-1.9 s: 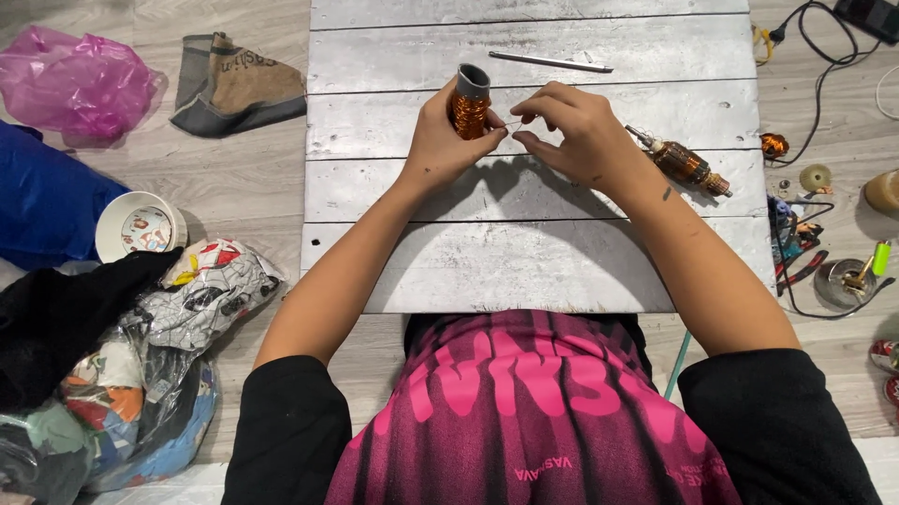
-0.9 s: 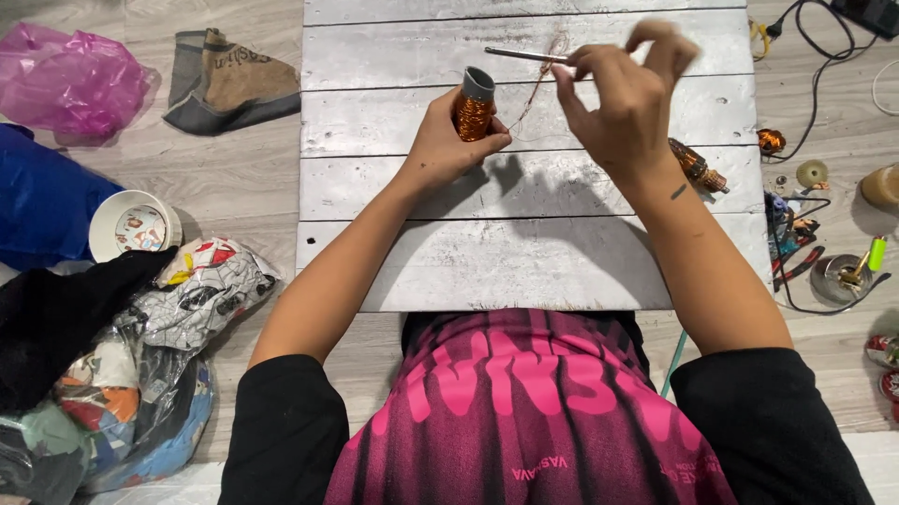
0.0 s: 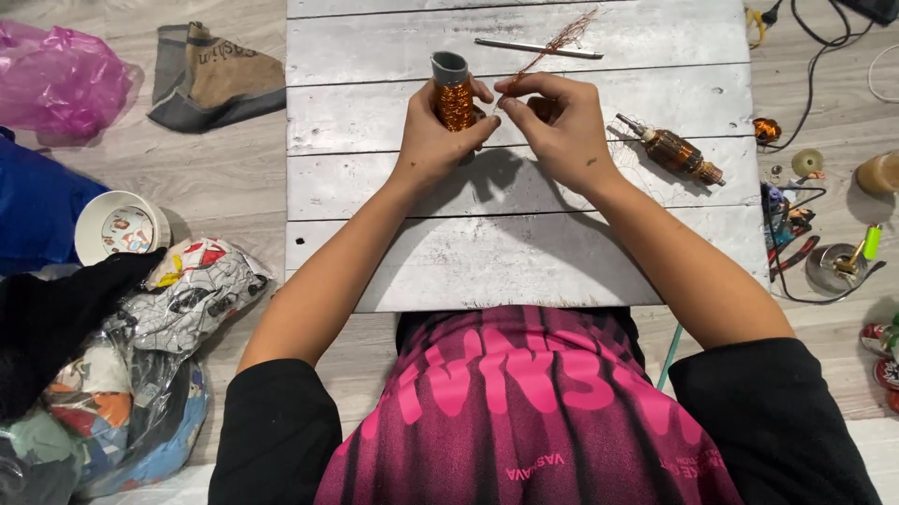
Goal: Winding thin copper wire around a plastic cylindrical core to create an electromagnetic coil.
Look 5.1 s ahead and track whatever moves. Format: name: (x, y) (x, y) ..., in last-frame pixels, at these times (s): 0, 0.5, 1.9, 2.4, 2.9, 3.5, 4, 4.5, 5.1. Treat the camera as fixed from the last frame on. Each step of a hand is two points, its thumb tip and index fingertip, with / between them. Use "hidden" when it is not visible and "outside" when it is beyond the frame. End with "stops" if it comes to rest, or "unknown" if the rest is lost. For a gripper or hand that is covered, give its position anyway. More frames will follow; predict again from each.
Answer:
gray plastic tube wound with copper wire: (454, 102) (430, 91) (463, 97) (472, 102) (495, 100) (478, 122) (478, 122) (478, 122) hidden
thin metal rod: (538, 48) (538, 48) (538, 48) (538, 48) (538, 48) hidden hidden hidden (512, 50)
loose bundle of thin copper wire: (553, 45) (570, 31) (561, 46) (550, 59) (556, 55) (555, 59) stops
left hand: (496, 117)/(483, 96) (455, 73)/(451, 74) (474, 80)/(474, 65) (490, 92)/(471, 73) (513, 98)/(490, 65) unknown
right hand: (503, 101)/(496, 93) (521, 85)/(522, 83) (531, 91)/(533, 96) (534, 100)/(530, 101) (538, 108)/(537, 112) (537, 107)/(545, 116) (541, 109)/(547, 115) (545, 110)/(546, 113) (539, 108)/(532, 109)

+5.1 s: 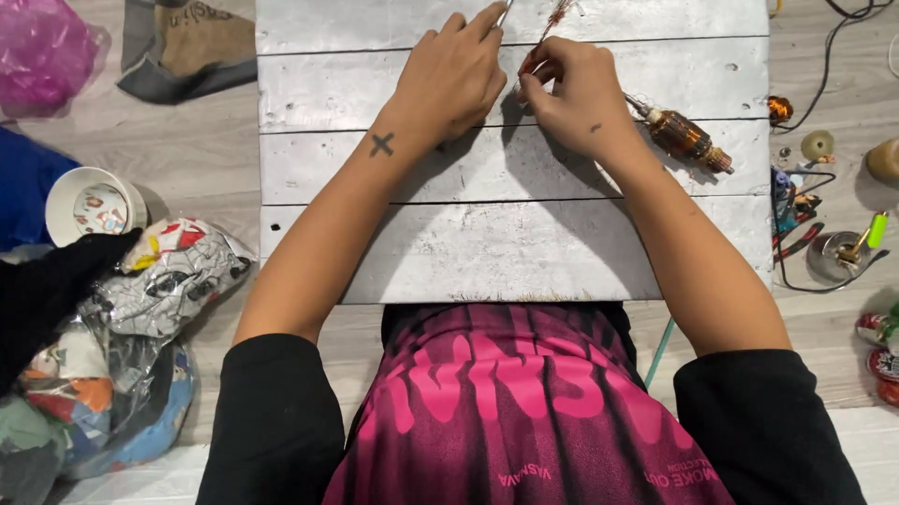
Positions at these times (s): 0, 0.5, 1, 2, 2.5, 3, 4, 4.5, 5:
gray plastic tube wound with copper wire: hidden hidden (467, 42) (455, 43) (455, 50) (451, 58) (451, 63) stops
loose bundle of thin copper wire: (548, 28) (532, 48) (552, 16) (566, 29) (560, 30) (557, 31) (567, 43) (544, 75) (542, 75)
left hand: (494, 67)/(488, 47) (482, 55)/(473, 55) (481, 66)/(475, 59) (483, 56)/(479, 30) (486, 59)/(474, 40) (487, 63)/(476, 50) (480, 76)/(479, 48) (484, 72)/(470, 52) (483, 73)/(470, 43)
right hand: (531, 79)/(524, 81) (520, 75)/(520, 81) (506, 51)/(513, 53) (501, 33)/(507, 33) (499, 43)/(506, 43) (501, 54)/(503, 51) (507, 52)/(508, 54) (491, 49)/(497, 56) (491, 50)/(494, 54)

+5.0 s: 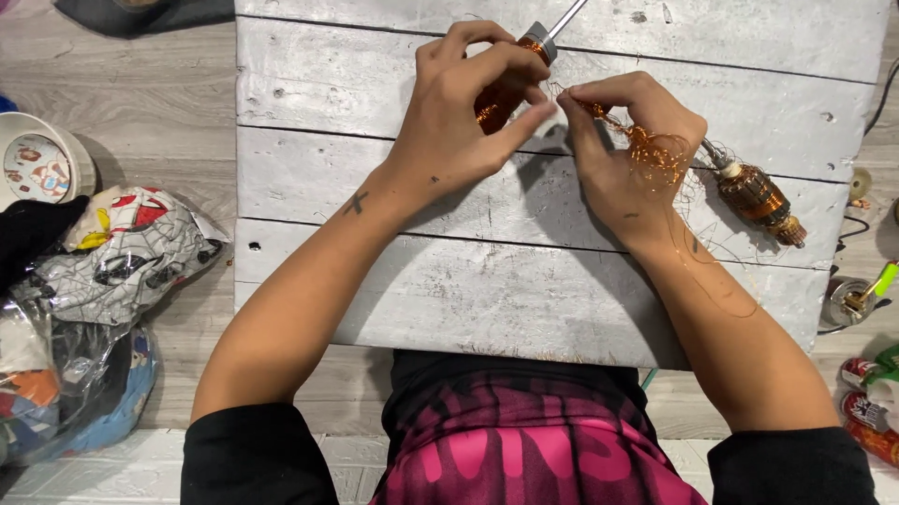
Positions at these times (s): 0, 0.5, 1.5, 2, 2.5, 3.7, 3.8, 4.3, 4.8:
gray plastic tube wound with copper wire: (503, 91) (506, 88) (528, 56) (530, 46) (524, 57) (536, 76) stops
loose bundle of thin copper wire: (635, 137) (638, 140) (641, 118) (650, 109) (651, 102) (626, 70) (604, 76) (554, 55) (607, 83)
left hand: (552, 114)/(544, 75) (551, 99)/(544, 88) (551, 100)/(537, 103) (548, 97)/(544, 79) (555, 78)/(543, 92) (576, 110)/(583, 40) (589, 117)/(593, 28) (599, 77)/(591, 52) (607, 114)/(621, 92)
right hand: (570, 88)/(574, 94) (566, 89)/(575, 97) (569, 94)/(576, 102) (577, 88)/(586, 94) (572, 88)/(581, 94) (579, 97)/(569, 91) (573, 112)/(562, 100) (560, 112)/(567, 106) (873, 108)/(841, 69)

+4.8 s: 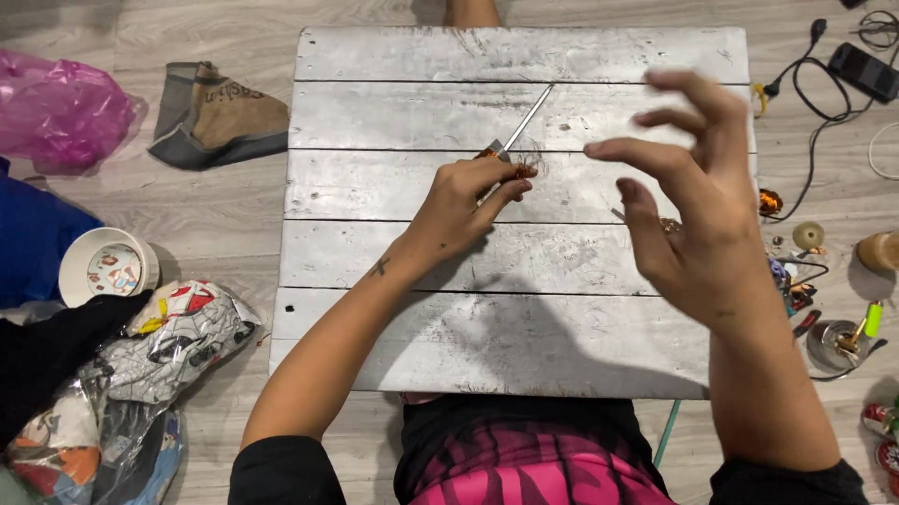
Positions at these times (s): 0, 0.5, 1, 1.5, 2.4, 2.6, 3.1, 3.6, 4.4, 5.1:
loose bundle of thin copper wire: (524, 170) (555, 199) (559, 202) (561, 210) (565, 207) (565, 207) (559, 204) (563, 220) (540, 223) (524, 210)
left hand: (527, 188)/(535, 174) (545, 214)/(552, 199) (568, 223)/(575, 184) (573, 219)/(567, 214) (572, 210)/(568, 197) (572, 212)/(572, 199) (559, 202)/(562, 200) (559, 213)/(555, 220) (535, 226)/(481, 226) (534, 219)/(498, 200)
right hand: (631, 167)/(595, 150) (630, 173)/(609, 174) (616, 188)/(612, 188) (597, 203)/(609, 210) (578, 220)/(566, 215) (579, 217)/(565, 211) (595, 210)/(570, 198) (599, 215)/(566, 216) (565, 232)/(575, 238) (544, 220)/(528, 206)

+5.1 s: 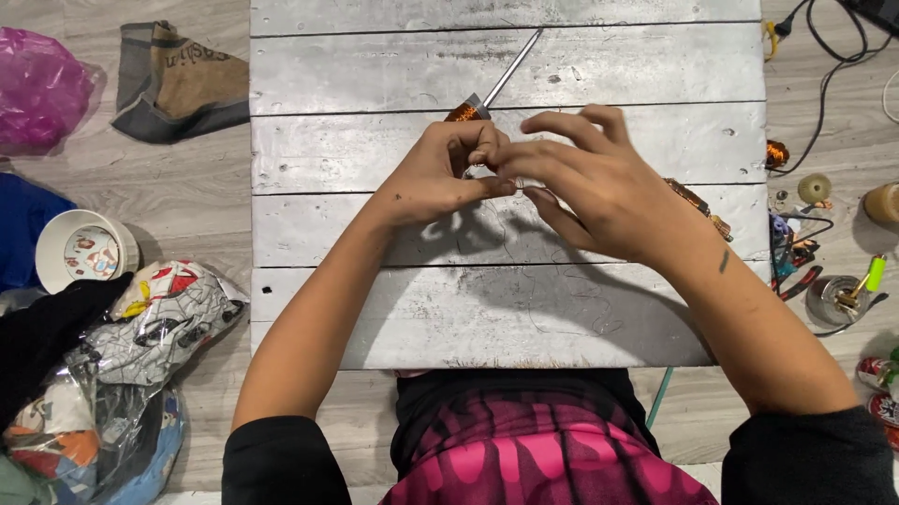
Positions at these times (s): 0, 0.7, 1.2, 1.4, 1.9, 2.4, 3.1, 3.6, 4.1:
loose bundle of thin copper wire: (503, 178) (506, 163) (505, 162) (509, 169) (509, 191) (511, 179) (509, 147) (520, 165) (582, 124)
left hand: (515, 188)/(474, 167) (510, 174)/(450, 160) (489, 144)/(478, 182) (498, 154)/(466, 188) (505, 157)/(504, 89) (465, 153)/(489, 157) (509, 133)/(520, 136) (523, 146)/(516, 152) (478, 152)/(505, 107)
right hand: (525, 189)/(506, 174) (525, 170)/(523, 143) (525, 182)/(516, 171) (532, 179)/(519, 174) (523, 170)/(508, 150) (532, 168)/(517, 159) (531, 163)/(519, 160) (508, 178)/(533, 131) (612, 107)/(613, 112)

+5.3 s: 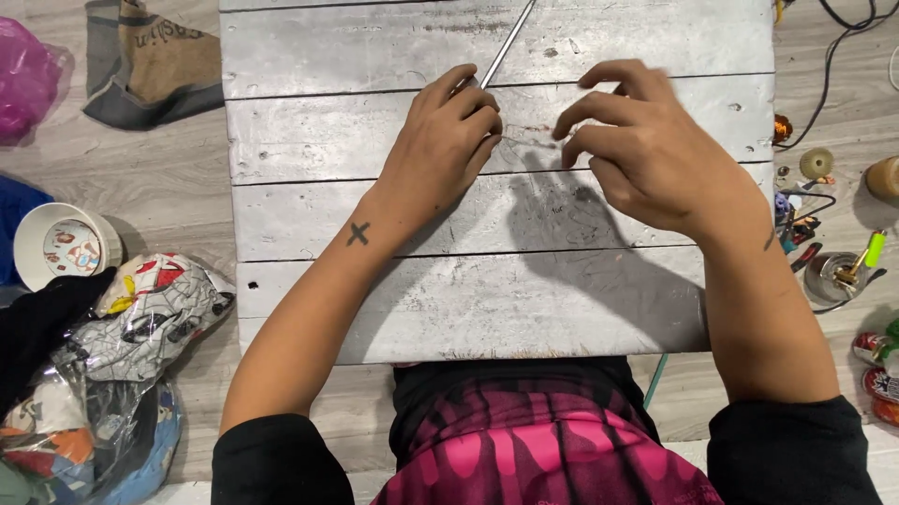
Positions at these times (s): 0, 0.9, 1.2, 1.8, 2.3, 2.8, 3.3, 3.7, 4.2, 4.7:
gray plastic tube wound with copper wire: hidden (456, 123) (440, 113) (416, 96) (396, 94) (395, 98) (421, 126) (430, 140) (442, 148) (457, 169)
thin metal rod: (507, 43) (507, 43) (493, 42) (486, 21) (480, 48) stops
loose bundle of thin copper wire: (548, 136) (548, 136) (548, 136) (548, 136) (548, 136) (539, 136) (530, 136) (540, 146) (561, 150) (559, 143)
left hand: (498, 135)/(494, 130) (463, 150)/(433, 85) (441, 142)/(419, 71) (439, 105)/(437, 62) (425, 81)/(421, 90) (415, 76)/(423, 93) (468, 118)/(464, 117) (483, 144)/(477, 142) (498, 159)/(490, 161) (509, 187)/(501, 183)
right hand: (601, 150)/(567, 165) (499, 200)/(496, 159) (460, 134)/(471, 141) (485, 110)/(485, 119) (469, 124)/(484, 130) (486, 141)/(486, 97) (520, 139)/(514, 123) (517, 140)/(512, 133) (507, 141)/(525, 120) (515, 138)/(527, 139)

